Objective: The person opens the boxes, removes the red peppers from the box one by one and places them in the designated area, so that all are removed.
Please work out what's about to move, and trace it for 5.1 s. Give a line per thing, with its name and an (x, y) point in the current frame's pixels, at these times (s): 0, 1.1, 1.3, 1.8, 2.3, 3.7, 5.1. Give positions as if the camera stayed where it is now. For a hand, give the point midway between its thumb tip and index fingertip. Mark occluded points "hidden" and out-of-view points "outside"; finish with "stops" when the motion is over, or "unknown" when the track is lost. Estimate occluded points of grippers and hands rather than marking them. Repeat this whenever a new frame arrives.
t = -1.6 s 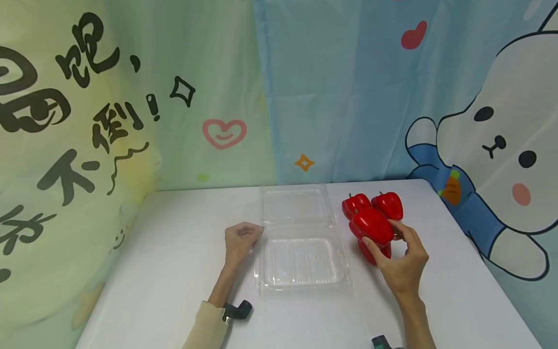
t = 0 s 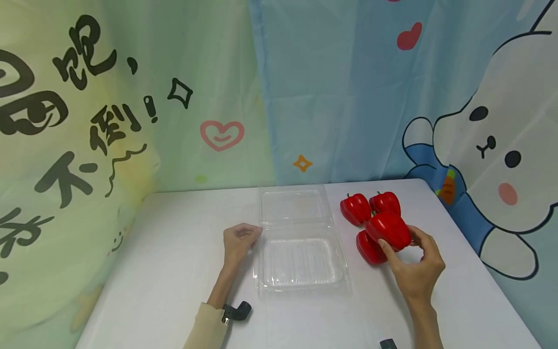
red bell pepper: (389, 231) (400, 230) (401, 231) (403, 231) (407, 232) (407, 238) (406, 241)
right hand: (403, 230) (412, 230) (413, 231) (415, 230) (421, 231) (420, 239) (420, 242)

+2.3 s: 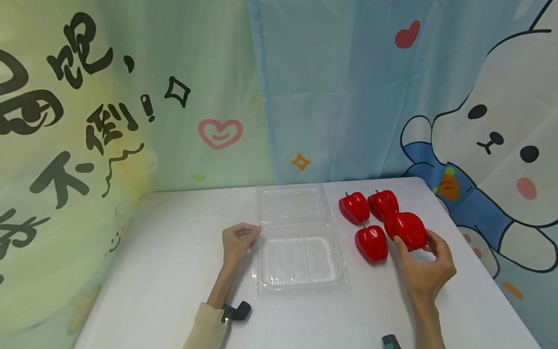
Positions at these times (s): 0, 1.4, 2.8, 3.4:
right hand: (419, 229) (419, 237) (419, 241) (417, 241)

